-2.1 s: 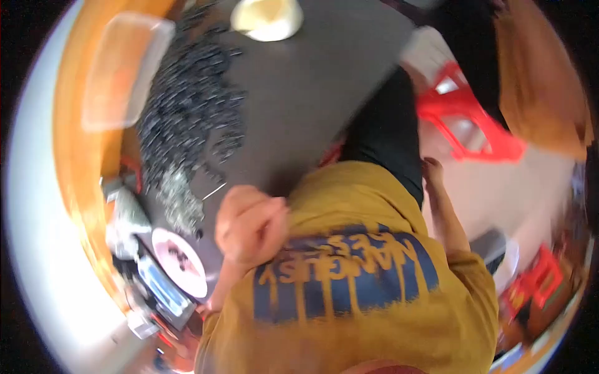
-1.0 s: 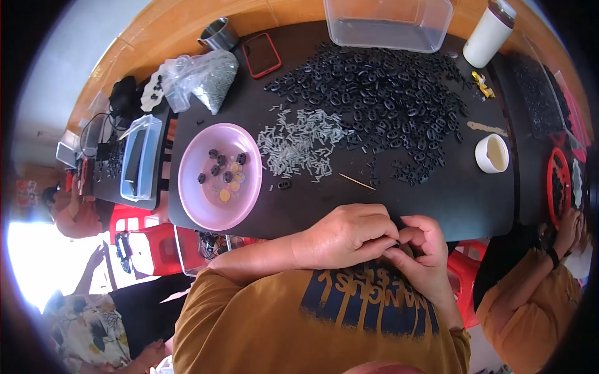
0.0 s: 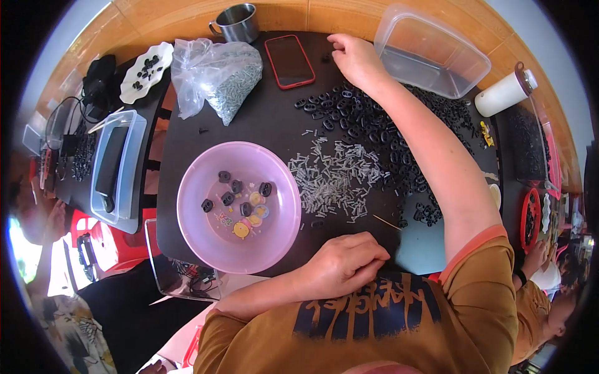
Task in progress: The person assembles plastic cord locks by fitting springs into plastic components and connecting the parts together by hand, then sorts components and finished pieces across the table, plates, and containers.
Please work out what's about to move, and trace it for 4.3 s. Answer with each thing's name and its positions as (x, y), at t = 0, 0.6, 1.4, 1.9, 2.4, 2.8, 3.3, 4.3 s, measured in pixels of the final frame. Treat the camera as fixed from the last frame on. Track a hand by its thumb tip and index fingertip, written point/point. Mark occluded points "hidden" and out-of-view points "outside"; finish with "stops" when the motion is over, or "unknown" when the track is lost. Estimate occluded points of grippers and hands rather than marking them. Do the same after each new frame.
flat black cord lock plunger: hidden hidden (429, 213) hidden hidden hidden hidden (394, 248)
left hand: (377, 264)/(385, 258) (374, 254)/(382, 249) (423, 219)/(428, 211) (436, 231)/(432, 226) (451, 241)/(449, 235) (440, 263)/(441, 256) (428, 263)/(430, 258) (390, 251)/(393, 241)
right hand: (335, 53)/(332, 43) (435, 240)/(436, 232) (442, 248)/(448, 243) (441, 246)/(445, 240) (456, 242)/(456, 229) (452, 248)/(443, 246) (439, 251)/(432, 249) (427, 246)/(431, 241)

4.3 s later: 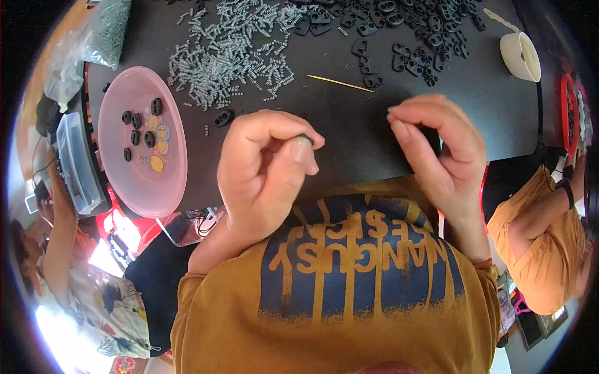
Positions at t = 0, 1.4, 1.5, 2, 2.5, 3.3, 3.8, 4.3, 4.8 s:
flat black cord lock plunger: (305, 139) (327, 206) (335, 205) (335, 183) (379, 185) (395, 181) (391, 178) (376, 168) (381, 166)
small metal spring: hidden hidden hidden (336, 109) (385, 184) (395, 180) (400, 178) (387, 174) (388, 167)
left hand: (301, 146)/(297, 127) (318, 219)/(325, 203) (328, 219)/(336, 203) (330, 194)/(335, 178) (369, 190)/(375, 177) (383, 187)/(395, 171) (393, 190)/(389, 150) (377, 181)/(374, 150) (374, 177)/(376, 153)
right hand: (398, 128)/(400, 117) (316, 120)/(312, 113) (317, 123)/(313, 115) (351, 120)/(351, 115) (387, 194)/(387, 177) (409, 177)/(399, 171) (411, 185)/(408, 173) (398, 181)/(393, 172) (394, 176)/(394, 169)

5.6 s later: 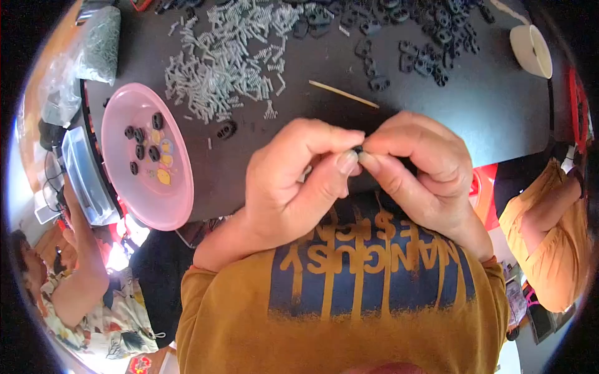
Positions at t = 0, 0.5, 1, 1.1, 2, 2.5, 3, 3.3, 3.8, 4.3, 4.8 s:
flat black cord lock plunger: (357, 150) (336, 142) (369, 136) (366, 131) (407, 136) (416, 151) (407, 143) (406, 144) (396, 139) (395, 137) (402, 140)
small metal spring: (362, 151) (352, 145) (382, 142) (379, 136) (429, 143) (434, 144) (419, 143) (418, 145) (410, 139) (409, 135) (415, 140)
left hand: (346, 161)/(352, 139) (329, 151)/(332, 130) (362, 150)/(365, 133) (362, 144)/(365, 130) (394, 156)/(406, 117) (388, 164)/(405, 116) (400, 162)/(400, 110) (401, 159)/(398, 110) (387, 153)/(391, 109) (386, 146)/(393, 110) (398, 149)/(398, 119)
right hand: (368, 161)/(367, 156) (423, 59)/(424, 38) (416, 28)/(411, 12) (417, 24)/(413, 10) (450, 142)/(436, 117) (453, 148)/(441, 115) (439, 156)/(438, 117) (436, 157)/(436, 113) (453, 129)/(428, 107) (451, 121)/(423, 89) (454, 136)/(431, 106)

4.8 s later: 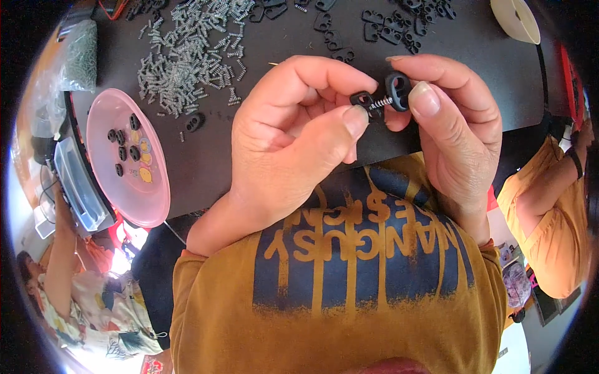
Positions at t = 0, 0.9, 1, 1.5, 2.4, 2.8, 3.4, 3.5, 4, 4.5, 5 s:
flat black cord lock plunger: (366, 104) (367, 101) (367, 101) (376, 103) (379, 104) (378, 106) (374, 103) (393, 108) (238, 139) (238, 139) (288, 140)
small metal spring: (381, 103) (385, 100) (385, 99) (385, 86) (384, 89) (383, 93) hidden hidden hidden hidden hidden
oval black cord lock housing: (398, 91) (383, 98) (383, 97) (384, 86) (383, 89) (382, 94) (378, 95) (395, 100) (233, 134) (233, 134) (290, 142)
left hand: (360, 113)/(360, 83) (361, 114)/(363, 72) (363, 115)/(363, 67) (358, 112)/(364, 58) (361, 121)/(363, 62) (362, 123)/(364, 70) (356, 119)/(361, 70) (358, 123)/(359, 80) (213, 168)/(197, 146) (241, 145)/(223, 118) (287, 142)/(282, 119)
right hand: (425, 93)/(396, 65) (404, 107)/(385, 78) (402, 106)/(384, 75) (386, 132)/(377, 62) (389, 124)/(372, 62) (391, 121)/(373, 66) (387, 129)/(368, 63) (389, 132)/(384, 66) (390, 107)/(378, 76) (389, 116)/(376, 97) (409, 126)/(402, 111)

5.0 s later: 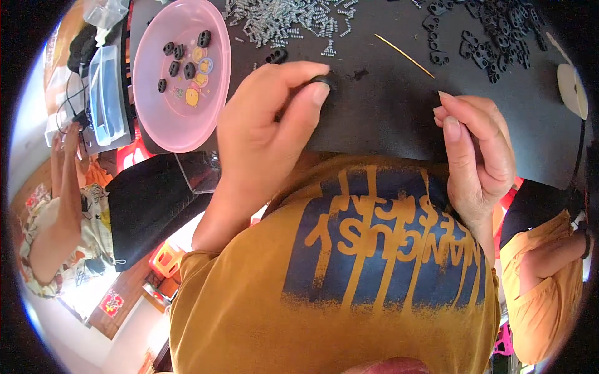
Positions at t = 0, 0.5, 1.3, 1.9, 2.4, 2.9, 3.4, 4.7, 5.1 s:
flat black cord lock plunger: (320, 85) (402, 105) (291, 49) (171, 55) hidden hidden hidden hidden hidden
oval black cord lock housing: (323, 82) (408, 101) (293, 43) (170, 53) hidden hidden hidden hidden hidden
flat black cord lock plunger: hidden hidden hidden hidden hidden (403, 4) hidden (363, 53) (372, 65)
left hand: (318, 91)/(321, 68) (374, 100)/(394, 64) (274, 61)/(286, 33) (207, 74)/(192, 61) (245, 51)/(230, 23) (388, 9)/outside (397, 9)/outside (345, 52)/(353, 56) (356, 66)/(369, 53)
right hand: (448, 119)/(445, 99) (405, 138)/(419, 69) (359, 95)/(364, 27) (402, 77)/(387, 44) (363, 78)/(351, 46) (384, 101)/(385, 71) (387, 101)/(388, 69) (385, 66)/(372, 50) (386, 74)/(379, 61)

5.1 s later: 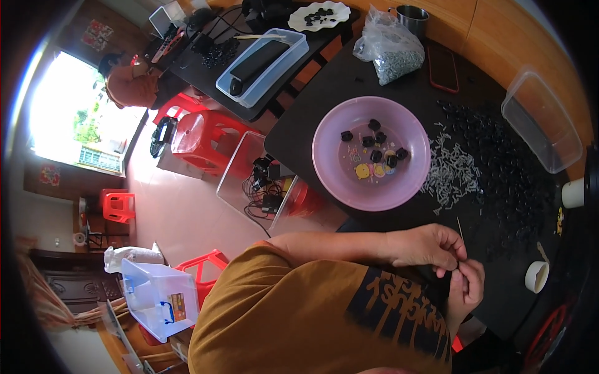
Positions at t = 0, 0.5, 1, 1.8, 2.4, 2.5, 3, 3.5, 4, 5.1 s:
flat black cord lock plunger: (457, 266) (455, 259) (456, 252) (463, 260) (463, 259) (462, 262) (461, 264) (462, 267) (457, 268) hidden
left hand: (454, 265)/(461, 261) (450, 260)/(461, 255) (450, 254)/(460, 248) (457, 267)/(462, 260) (456, 267)/(464, 259) (456, 267)/(464, 259) (453, 271)/(461, 265) (454, 272)/(462, 266) (450, 275)/(458, 269) (332, 31)/(335, 31)
right hand: (456, 270)/(459, 265) (457, 267)/(459, 262) (457, 260)/(460, 256) (467, 262)/(464, 262) (466, 264)/(464, 260) (467, 264)/(464, 262) (466, 266)/(462, 267) (468, 267)/(464, 269) (462, 269)/(460, 271) (450, 254)/(450, 257)

